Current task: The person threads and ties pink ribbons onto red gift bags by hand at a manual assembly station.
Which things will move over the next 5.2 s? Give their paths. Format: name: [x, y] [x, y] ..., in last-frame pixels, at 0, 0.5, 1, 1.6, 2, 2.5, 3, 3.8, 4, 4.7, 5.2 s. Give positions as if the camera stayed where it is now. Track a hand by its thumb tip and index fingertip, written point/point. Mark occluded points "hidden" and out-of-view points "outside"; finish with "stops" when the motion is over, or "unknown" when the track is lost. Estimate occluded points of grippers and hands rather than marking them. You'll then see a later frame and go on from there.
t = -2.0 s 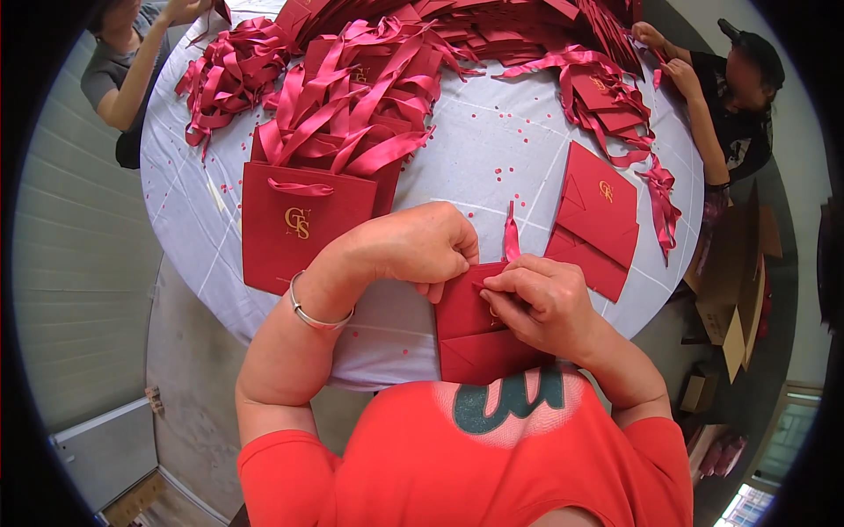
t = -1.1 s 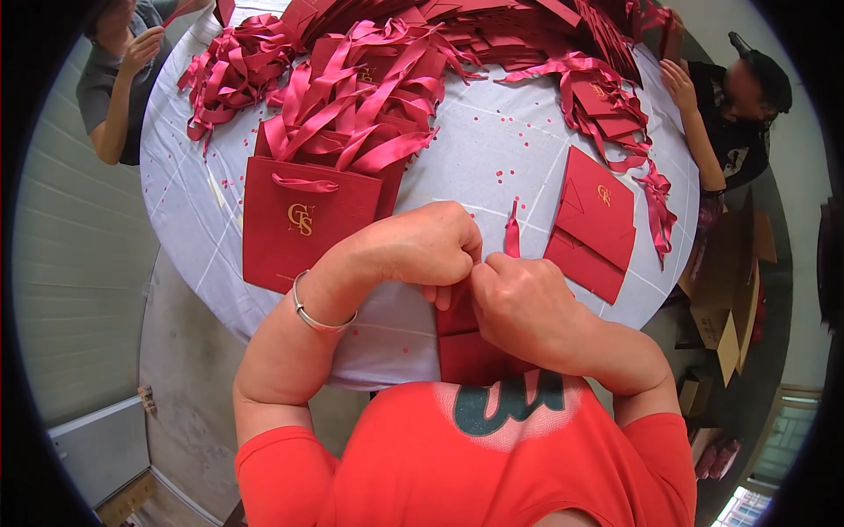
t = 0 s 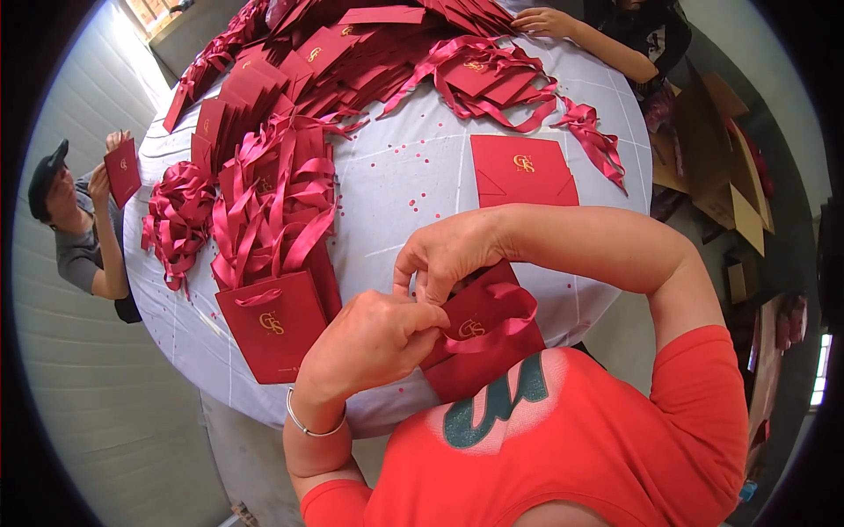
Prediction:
red gift bag with gold logo: [480, 332] [480, 333] [452, 341] [433, 357] [436, 357] [437, 360] [431, 362] [430, 361] [431, 361] [438, 359] [442, 361]
pink satin ribbon: [504, 328] [499, 318] [463, 327] [449, 317] [449, 320] [451, 323] [445, 295] [440, 289] [440, 287] [460, 289] [461, 289]
left hand: [430, 333]/[439, 326] [429, 331]/[435, 323] [395, 304]/[403, 292] [389, 310]/[395, 301] [393, 306]/[399, 300] [394, 315]/[400, 305] [388, 314]/[394, 304] [387, 316]/[391, 306] [389, 315]/[394, 303] [404, 305]/[416, 297] [407, 309]/[420, 300]
right hand: [432, 318]/[408, 309] [417, 254]/[413, 232] [484, 267]/[486, 266] [445, 246]/[443, 241] [418, 260]/[422, 239] [422, 253]/[416, 237] [440, 243]/[437, 236] [446, 257]/[420, 253] [447, 263]/[430, 260] [467, 263]/[462, 262] [461, 257]/[455, 249]

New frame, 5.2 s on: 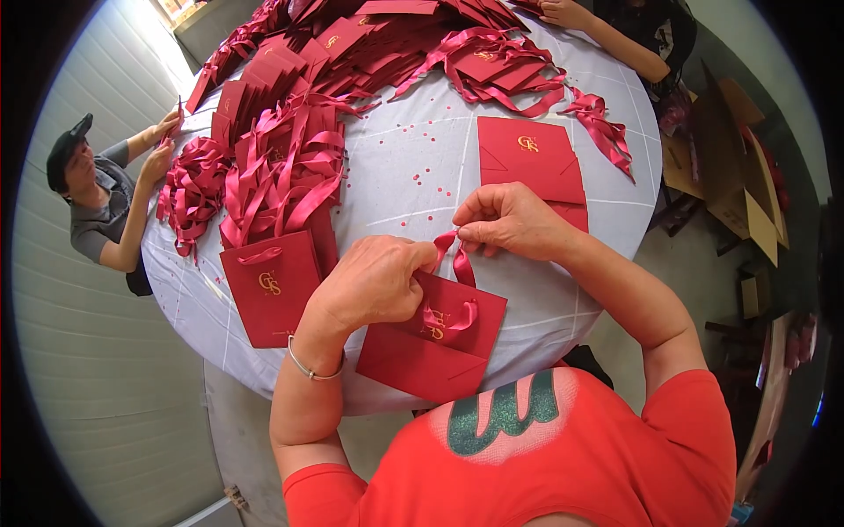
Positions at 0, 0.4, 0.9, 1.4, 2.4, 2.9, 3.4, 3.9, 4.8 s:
red gift bag with gold logo: [435, 335] [436, 334] [434, 338] [445, 334] [444, 333] [443, 332] [445, 331] [446, 323] [449, 302]
pink satin ribbon: [460, 263] [462, 262] [463, 265] [460, 265] [460, 265] [459, 257] [461, 246] [463, 288] [421, 199]
left hand: [404, 278]/[418, 270] [404, 280]/[418, 271] [402, 288]/[417, 272] [419, 306]/[414, 261] [451, 307]/[413, 270] [435, 310]/[411, 270] [430, 310]/[415, 279] [509, 354]/[437, 269] [396, 292]/[360, 253]
right hand: [461, 231]/[457, 224] [466, 230]/[460, 222] [471, 227]/[464, 222] [467, 227]/[462, 223] [465, 217]/[461, 215] [465, 198]/[460, 195] [472, 183]/[468, 182] [464, 239]/[452, 232] [475, 175]/[473, 166]

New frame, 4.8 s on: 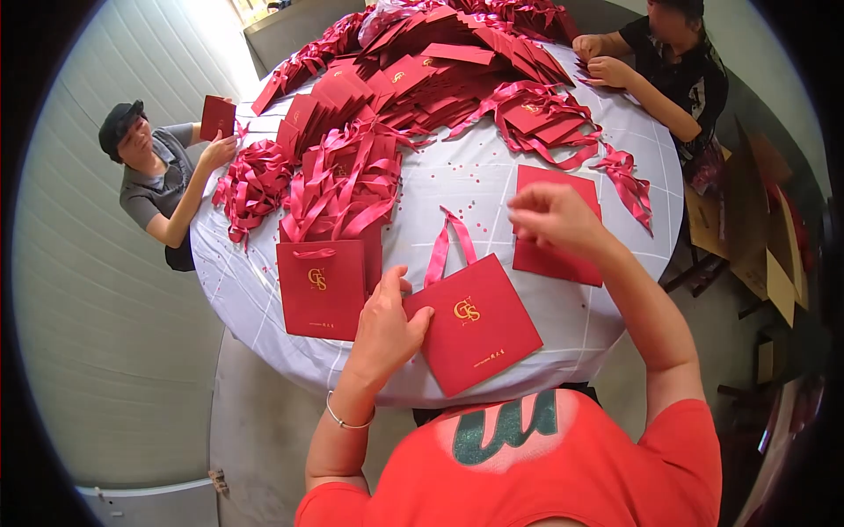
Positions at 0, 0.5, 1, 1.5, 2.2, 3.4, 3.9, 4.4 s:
pink satin ribbon: hidden hidden hidden hidden hidden [485, 299] [492, 275] [484, 280]
left hand: [428, 309]/[402, 270] [439, 261]/[420, 264] [429, 256]/[416, 263] [432, 255]/[419, 265] [433, 260]/[419, 266] [455, 244]/[465, 243] [481, 279]/[492, 267] [462, 252]/[478, 257]
right hand: [510, 217]/[509, 209] [511, 297]/[511, 277] [513, 307]/[511, 288] [487, 300]/[484, 277] [464, 318]/[457, 270] [498, 314]/[497, 305] [494, 296]/[495, 286] [508, 307]/[504, 288]

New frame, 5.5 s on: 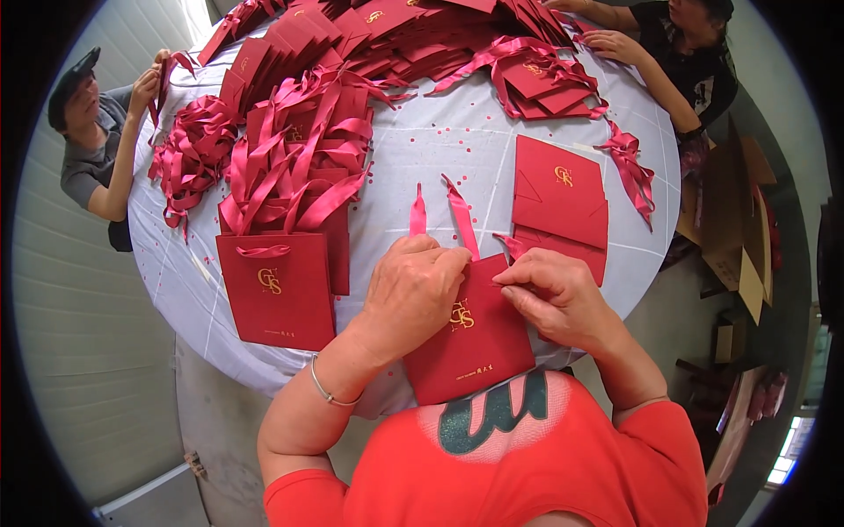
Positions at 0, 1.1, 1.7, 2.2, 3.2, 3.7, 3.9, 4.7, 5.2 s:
pink satin ribbon: [506, 250] [499, 271] [489, 267] [538, 312] [541, 322] [516, 302] [515, 300] [515, 298] [503, 282]
left hand: [457, 275]/[464, 259] [460, 278]/[466, 263] [464, 282]/[469, 261] [469, 290]/[481, 272] [476, 305]/[489, 290] [461, 298]/[463, 282] [456, 298]/[460, 280] [463, 300]/[457, 274] [462, 300]/[456, 281]
right hand: [508, 293]/[503, 280] [497, 287]/[497, 279] [486, 283]/[491, 275] [478, 268]/[487, 258] [479, 296]/[481, 294] [465, 203]/[472, 207] [471, 201]/[477, 207] [457, 200]/[464, 204] [442, 188]/[449, 190]

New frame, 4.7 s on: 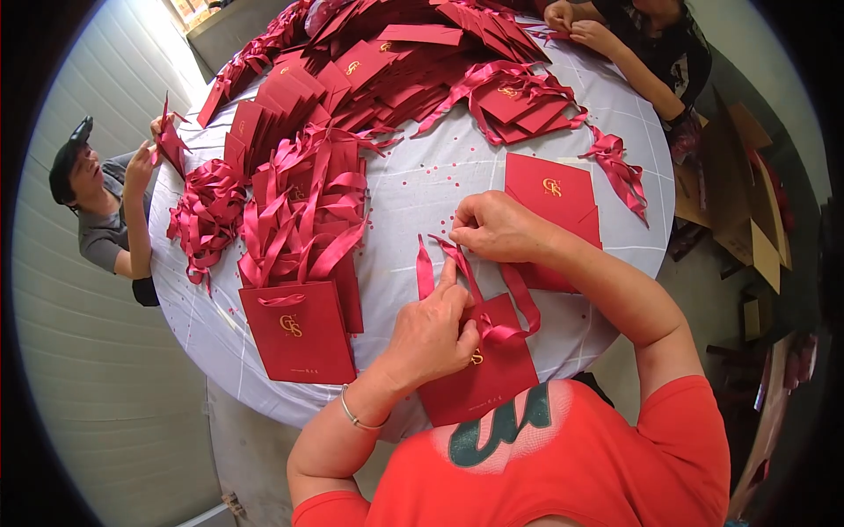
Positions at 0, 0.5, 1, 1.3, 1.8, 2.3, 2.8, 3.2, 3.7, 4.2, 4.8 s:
pink satin ribbon: [520, 316] [508, 302] [508, 300] [508, 299] [496, 301] [452, 308] [454, 311] [429, 319] [447, 292] [487, 310] [493, 319]
left hand: [469, 325]/[461, 301] [469, 325]/[461, 308] [468, 323]/[457, 307] [468, 321]/[458, 306] [471, 317]/[472, 289] [475, 317]/[478, 297] [475, 318]/[475, 300] [470, 324]/[467, 306] [467, 311]/[464, 298] [471, 313]/[469, 304] [425, 313]/[434, 306]
right hand: [452, 233]/[460, 235] [439, 223]/[446, 224] unknown

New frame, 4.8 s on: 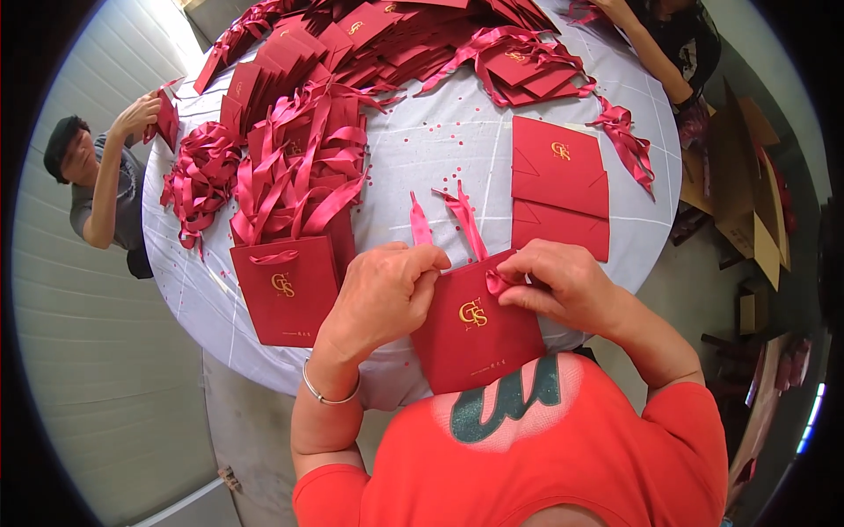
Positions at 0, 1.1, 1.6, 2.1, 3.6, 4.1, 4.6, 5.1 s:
pink satin ribbon: [497, 281] [460, 309] [461, 303] [447, 295] [480, 340] [484, 353] [479, 329] [465, 293]
left hand: [426, 273]/[435, 266] [409, 287]/[432, 276] [408, 295]/[426, 293] [418, 288]/[429, 290] [424, 313]/[437, 306] [425, 315]/[439, 311] [426, 327]/[432, 317] [427, 330]/[431, 311]
right hand: [508, 294]/[505, 268] [464, 317]/[466, 308] [466, 311]/[470, 300] [449, 300]/[450, 294] [443, 274]/[433, 270] [445, 296]/[428, 287] [425, 271]/[416, 250] [419, 189]/[411, 186]

